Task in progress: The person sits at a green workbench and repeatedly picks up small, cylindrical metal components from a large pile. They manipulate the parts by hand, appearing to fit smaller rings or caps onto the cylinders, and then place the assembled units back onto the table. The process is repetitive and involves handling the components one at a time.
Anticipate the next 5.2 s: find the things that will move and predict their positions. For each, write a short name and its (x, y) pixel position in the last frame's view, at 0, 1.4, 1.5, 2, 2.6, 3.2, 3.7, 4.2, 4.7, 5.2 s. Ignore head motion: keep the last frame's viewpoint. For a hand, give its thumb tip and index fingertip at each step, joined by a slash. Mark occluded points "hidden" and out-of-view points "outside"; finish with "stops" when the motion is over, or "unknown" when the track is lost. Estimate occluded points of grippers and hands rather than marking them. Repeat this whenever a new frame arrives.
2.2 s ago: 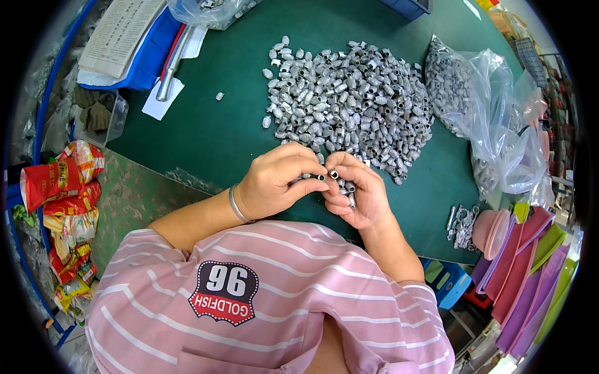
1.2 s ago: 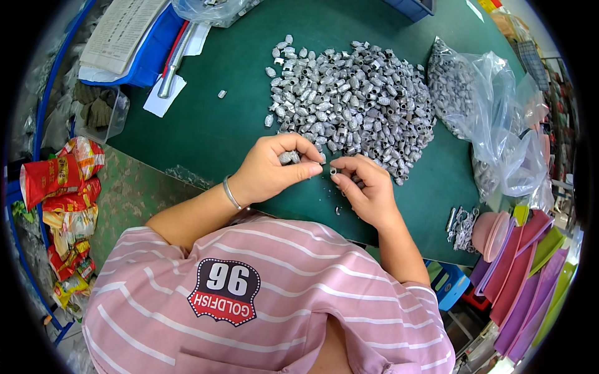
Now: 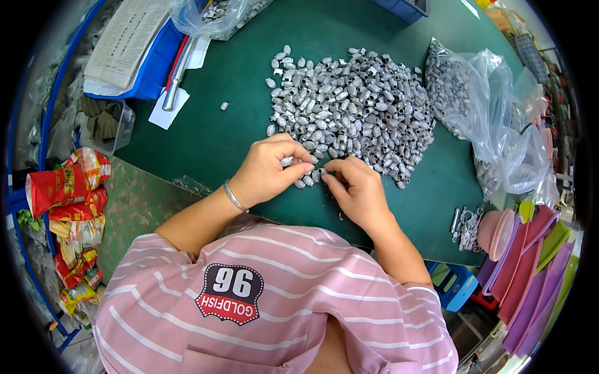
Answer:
handful of small grey metal parts: (289, 162) (295, 175) (299, 182) (262, 157) (267, 161) (275, 173) (273, 172) (272, 172) (293, 168) (286, 169)
left hand: (308, 168)/(308, 161) (316, 184)/(324, 171) (321, 197)/(329, 178) (264, 135)/(281, 139) (277, 133)/(281, 143) (289, 146)/(292, 154) (287, 144)/(290, 152) (286, 144)/(290, 150) (313, 172)/(316, 164) (295, 146)/(304, 152)
right hand: (328, 177)/(330, 169) (339, 175)/(330, 178) (339, 174)/(329, 179) (321, 169)/(326, 162) (331, 169)/(331, 165) (351, 152)/(338, 158) (355, 156)/(346, 167) (324, 159)/(326, 154) (324, 176)/(320, 172) (320, 166)/(322, 159)

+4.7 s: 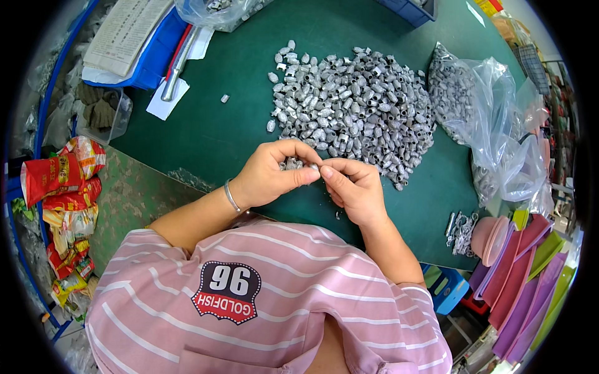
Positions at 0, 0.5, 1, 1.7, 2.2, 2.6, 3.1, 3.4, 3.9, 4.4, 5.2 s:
handful of small grey metal parts: (292, 165) (285, 166) (285, 163) (446, 133) (515, 124) hidden hidden hidden hidden hidden hidden
handful of small grey metal parts: hidden hidden (342, 190) (464, 145) (515, 124) hidden hidden hidden hidden hidden hidden
few grey metal cylinders: hidden hidden hidden hidden hidden hidden (296, 176) (296, 176) (311, 175) (273, 153) (303, 181)
few grey metal cylinders: hidden hidden hidden hidden hidden hidden hidden (321, 177) (336, 177) (334, 180) (332, 183)
left hand: (313, 170)/(316, 162) (295, 142)/(304, 149) (292, 138)/(306, 145) (368, 182)/(368, 178) (288, 137)/(291, 138) (288, 183)/(297, 164) (292, 185)/(296, 171) (294, 178)/(297, 168) (308, 178)/(315, 164) (294, 168)/(297, 158) (299, 170)/(306, 174)
right hand: (323, 174)/(320, 171) (319, 164)/(322, 157) (337, 166)/(328, 156) (362, 147)/(346, 138) (528, 121)/(524, 114) (409, 125)/(411, 116) (317, 174)/(315, 160) (324, 181)/(327, 158) (347, 179)/(340, 167) (329, 180)/(330, 171) (342, 179)/(333, 174)

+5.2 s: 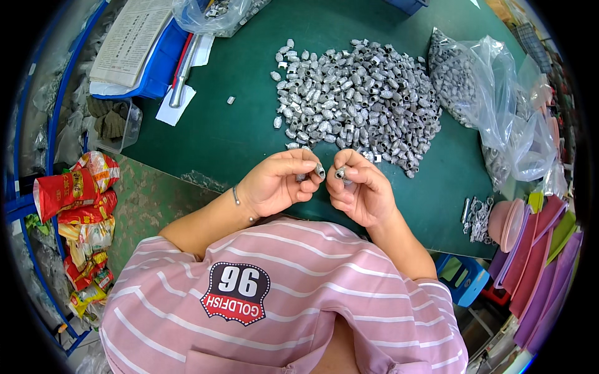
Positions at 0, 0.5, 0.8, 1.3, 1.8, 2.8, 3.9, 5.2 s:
few grey metal cylinders: (313, 173) (257, 131) (276, 141) (309, 161) (302, 164) (287, 146) hidden (311, 159)
few grey metal cylinders: (341, 174) (339, 173) (338, 173) (337, 172) (343, 174) (355, 158) hidden (347, 149)
left hand: (307, 162)/(315, 166) (282, 132)/(282, 131) (293, 156)/(294, 147) (306, 150)/(314, 149) (300, 144)/(305, 155) (305, 148)/(304, 139) (295, 142)/(291, 132) (312, 146)/(323, 143)
right hand: (351, 168)/(341, 164) (320, 164)/(325, 165) (310, 162)/(317, 159) (335, 158)/(327, 155) (346, 153)/(340, 158) (329, 156)/(332, 143) (320, 143)/(323, 133) (348, 153)/(346, 141)

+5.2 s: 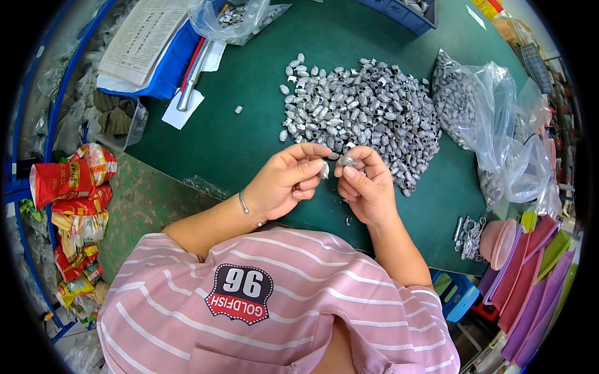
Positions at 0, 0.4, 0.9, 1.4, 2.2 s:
few grey metal cylinders: (314, 174) (310, 176) (309, 178) (304, 176) (296, 172)
few grey metal cylinders: (349, 166) (346, 173) (350, 185) (348, 182) (346, 178)
left hand: (316, 162)/(327, 159) (315, 157)/(325, 162) (313, 161)/(325, 166) (301, 162)/(302, 154) (317, 184)/(318, 171)
right hand: (350, 170)/(348, 158) (350, 166)/(342, 158) (353, 168)/(342, 162) (333, 159)/(335, 153) (336, 182)/(331, 171)

